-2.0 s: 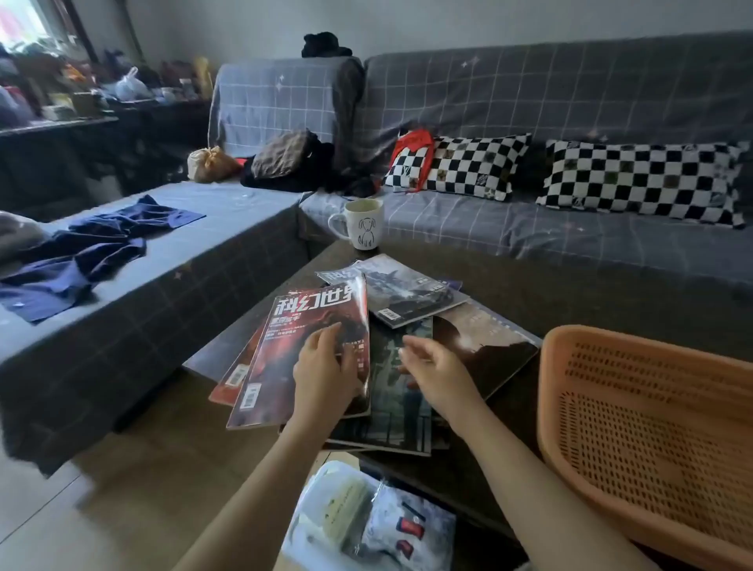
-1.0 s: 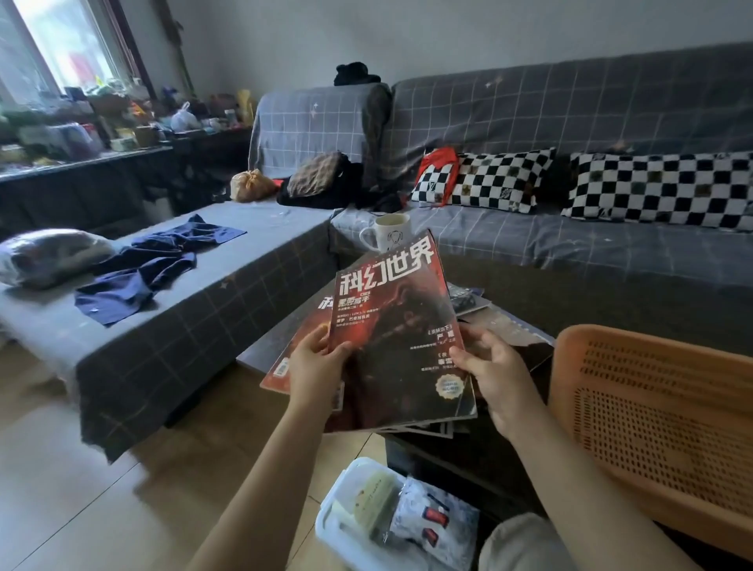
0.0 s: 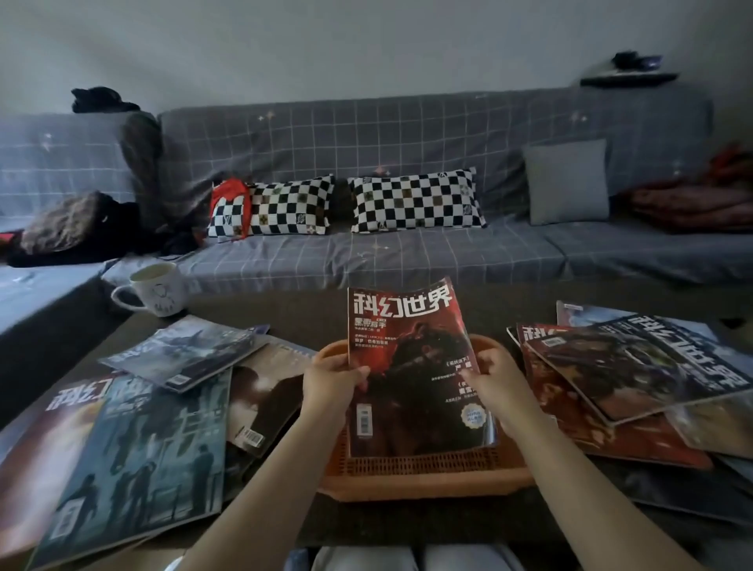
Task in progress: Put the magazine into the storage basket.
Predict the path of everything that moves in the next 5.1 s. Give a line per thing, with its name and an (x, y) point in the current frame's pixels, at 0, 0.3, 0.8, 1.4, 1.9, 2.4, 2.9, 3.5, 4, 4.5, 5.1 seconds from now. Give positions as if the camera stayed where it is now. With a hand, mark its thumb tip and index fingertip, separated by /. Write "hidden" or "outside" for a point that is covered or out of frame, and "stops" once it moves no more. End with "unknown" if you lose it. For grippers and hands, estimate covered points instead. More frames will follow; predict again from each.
dark red magazine with black figure: (415, 371) (417, 387) (416, 388) (424, 373) (424, 373) (424, 373) (424, 373) (424, 373) hidden hidden hidden
gray magazine with rocket cover: (182, 351) (182, 351) (182, 351) (182, 351) (169, 346) (167, 351) (188, 339) (400, 349) (419, 379) (415, 384) (417, 385)
left hand: (370, 367)/(358, 355) (365, 383)/(366, 382) (367, 393)/(364, 392) (255, 357)/(258, 346) (173, 372)/(155, 384) (174, 376)/(155, 382) (135, 400)/(132, 378) (350, 381)/(340, 359) (376, 403)/(364, 395) (359, 412)/(347, 414) (375, 418)/(352, 425)
right hand: (460, 366)/(467, 356) (460, 384)/(477, 370) (460, 381)/(477, 369) (293, 355)/(300, 333) (211, 356)/(229, 350) (208, 366)/(240, 357) (238, 354)/(270, 339) (446, 359)/(461, 340) (455, 402)/(468, 383) (456, 405)/(472, 414) (453, 408)/(473, 416)

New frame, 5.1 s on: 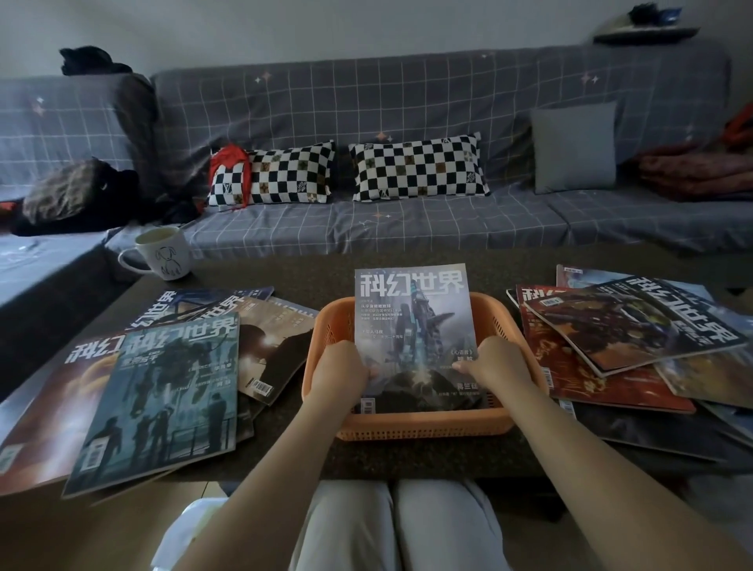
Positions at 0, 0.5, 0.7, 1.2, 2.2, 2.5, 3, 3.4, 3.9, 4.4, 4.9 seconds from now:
teal magazine with robot cover: (165, 398) (165, 398) (165, 398) (161, 393) (235, 335) (360, 318) (422, 336) (417, 342) (417, 340) (408, 326) (408, 326)
brown magazine with sphere silhouette: (273, 345) (273, 345) (273, 345) (273, 345) (273, 345) (273, 345) (273, 345) (273, 345) (273, 345) (273, 345) (246, 345)
left hand: (378, 369)/(356, 376) (302, 318)/(296, 306) (229, 344)/(231, 337) (146, 406)/(119, 397) (158, 342)/(153, 342) (294, 314)/(294, 315) (368, 337)/(364, 325) (363, 341)/(364, 345) (374, 339)/(364, 343) (267, 313)/(262, 308) (225, 348)/(202, 345)
right hand: (452, 361)/(471, 367) (356, 326)/(369, 304) (277, 346)/(288, 326) (210, 394)/(224, 384) (302, 315)/(318, 309) (412, 302)/(430, 285) (460, 334)/(470, 322) (461, 342)/(465, 345) (455, 337)/(461, 338) (321, 306)/(328, 288) (259, 319)/(270, 311)

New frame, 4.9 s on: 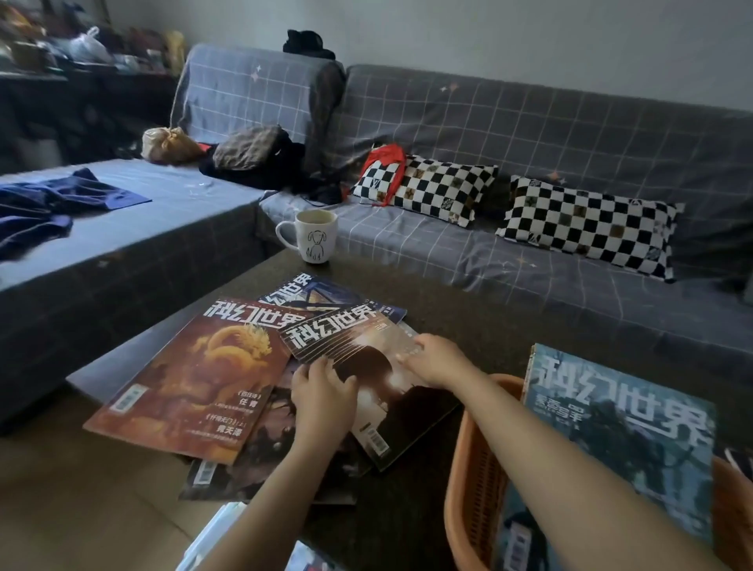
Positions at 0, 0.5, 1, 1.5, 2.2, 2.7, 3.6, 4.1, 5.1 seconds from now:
brown magazine with sphere silhouette: (371, 377) (378, 371) (441, 335) (655, 512) (623, 502) (617, 497) (590, 504) stops
orange magazine with golden dragon: (206, 377) (206, 377) (206, 377) (206, 377) (206, 377) (206, 377) (206, 377) (206, 377) (226, 398)
left hand: (351, 374)/(327, 356) (343, 362)/(324, 324) (376, 310)/(375, 260) (570, 449)/(579, 409) (541, 433)/(541, 429) (546, 442)/(545, 454) (456, 404)/(467, 391) (249, 397)/(259, 389) (160, 431)/(148, 428)
right hand: (394, 353)/(404, 344) (403, 343)/(413, 350) (498, 315)/(499, 295) (704, 493)/(708, 464) (664, 506)/(688, 475) (664, 508)/(661, 506) (524, 435)/(524, 416) (295, 421)/(297, 407) (259, 426)/(285, 416)

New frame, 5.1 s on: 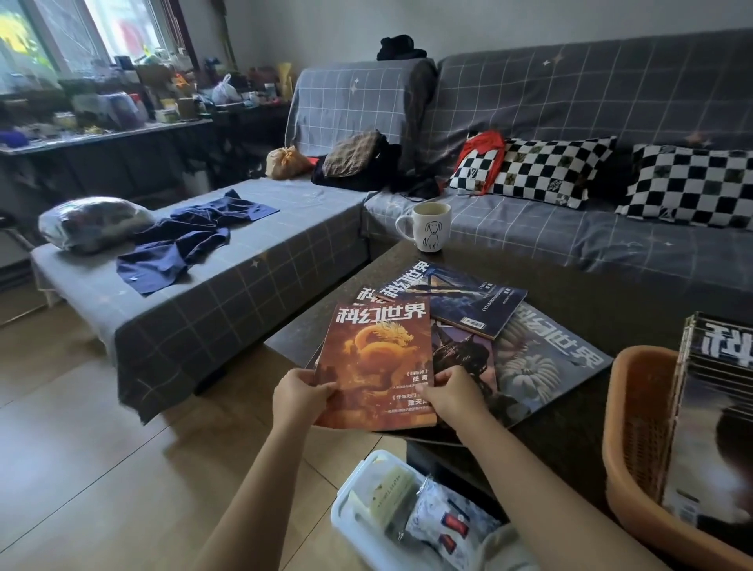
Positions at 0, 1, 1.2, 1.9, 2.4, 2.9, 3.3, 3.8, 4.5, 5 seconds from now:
orange magazine with golden dragon: (376, 363) (645, 316) (722, 366) (701, 430) (694, 435) (747, 415) stops
dark blue magazine with golden streak: (459, 298) (459, 298) (459, 298) (459, 298) (459, 298) (459, 298) (459, 298) (452, 295) (448, 304) (452, 325)
left hand: (336, 382)/(325, 380) (606, 349)/(595, 348) (700, 389)/(678, 371) (708, 426)/(685, 409) (697, 431)/(678, 448) (647, 344)/(630, 328) (495, 310)/(491, 304) (435, 299)/(410, 288) (437, 311)/(412, 298) (411, 343)/(403, 334)
right hand: (412, 383)/(431, 377) outside outside outside outside outside (546, 309)/(545, 294) (483, 304)/(502, 302) (465, 322)/(500, 316) (486, 343)/(504, 343)

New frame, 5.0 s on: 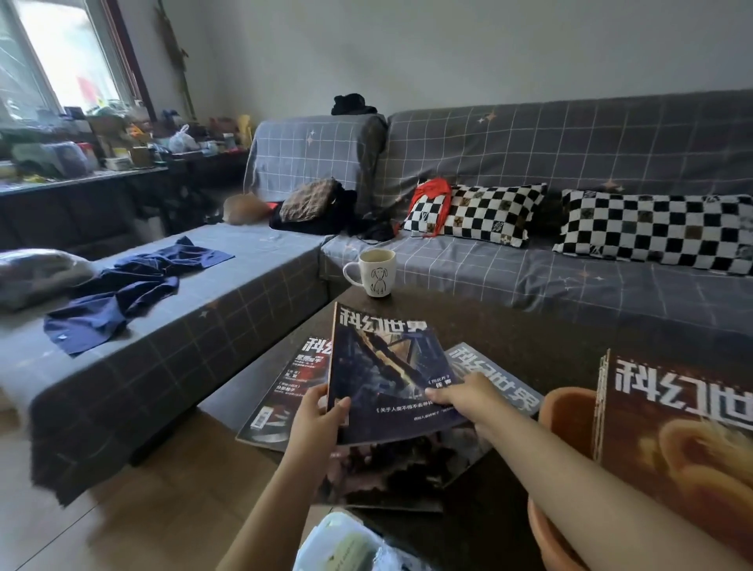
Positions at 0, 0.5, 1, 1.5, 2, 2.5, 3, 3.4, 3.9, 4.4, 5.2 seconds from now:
dark blue magazine with golden streak: (388, 377) (525, 365) (746, 482) (734, 501) (729, 507) (729, 505) (729, 505) (729, 505) (729, 505) (729, 505) hidden
purple magazine with spiked spaceship: (382, 471) (382, 471) (382, 471) (382, 471) (382, 471) (382, 471) (382, 471) (375, 430) (377, 453) (438, 417) (747, 486)
left hand: (347, 399)/(341, 389) (441, 390)/(438, 369) (647, 476)/(635, 447) (632, 478)/(621, 437) (631, 479)/(641, 498) (602, 454)/(594, 418) (389, 434)/(395, 421) (342, 443)/(328, 426) (323, 461)/(319, 451) (358, 428)/(356, 418) (650, 470)/(651, 473)
right hand: (422, 394)/(441, 392) (573, 409)/(588, 374) outside outside outside (747, 509)/outside (447, 444)/(455, 424) (411, 458)/(429, 439) (422, 482)/(433, 478) (499, 450)/(513, 418) outside

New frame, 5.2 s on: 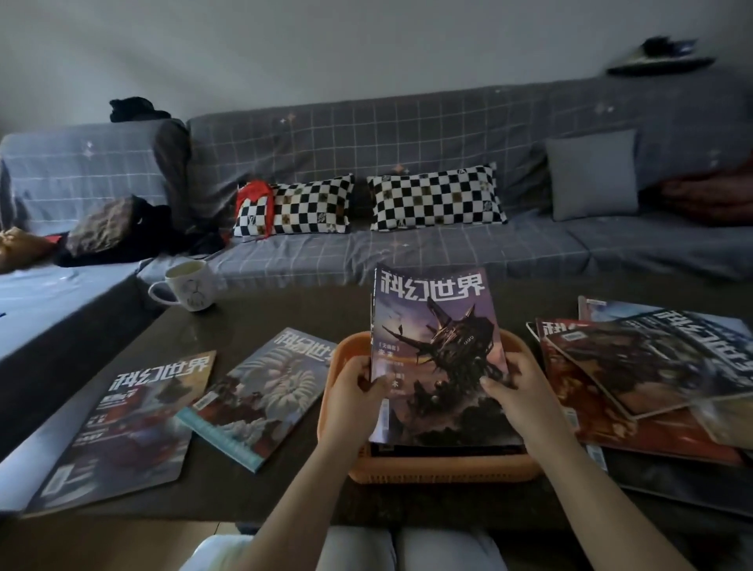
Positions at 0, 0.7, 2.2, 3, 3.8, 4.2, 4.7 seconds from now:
purple magazine with spiked spaceship: (438, 356) (436, 373) (445, 368) (445, 368) (445, 368) hidden hidden
pale magazine with white spiral shells: (261, 394) (261, 394) (270, 391) (179, 403) (389, 338) (442, 360) (439, 369)
left hand: (389, 369)/(388, 371) (384, 377)/(387, 368) (231, 389)/(230, 374) (109, 444)/(93, 441) (327, 355)/(321, 353) (393, 367)/(392, 352) (383, 369)/(392, 383)
right hand: (479, 376)/(486, 355) (480, 382)/(485, 374) (261, 422)/(286, 394) (223, 437)/(236, 427) (429, 355)/(444, 335) (479, 374)/(488, 345) (476, 376)/(480, 369)

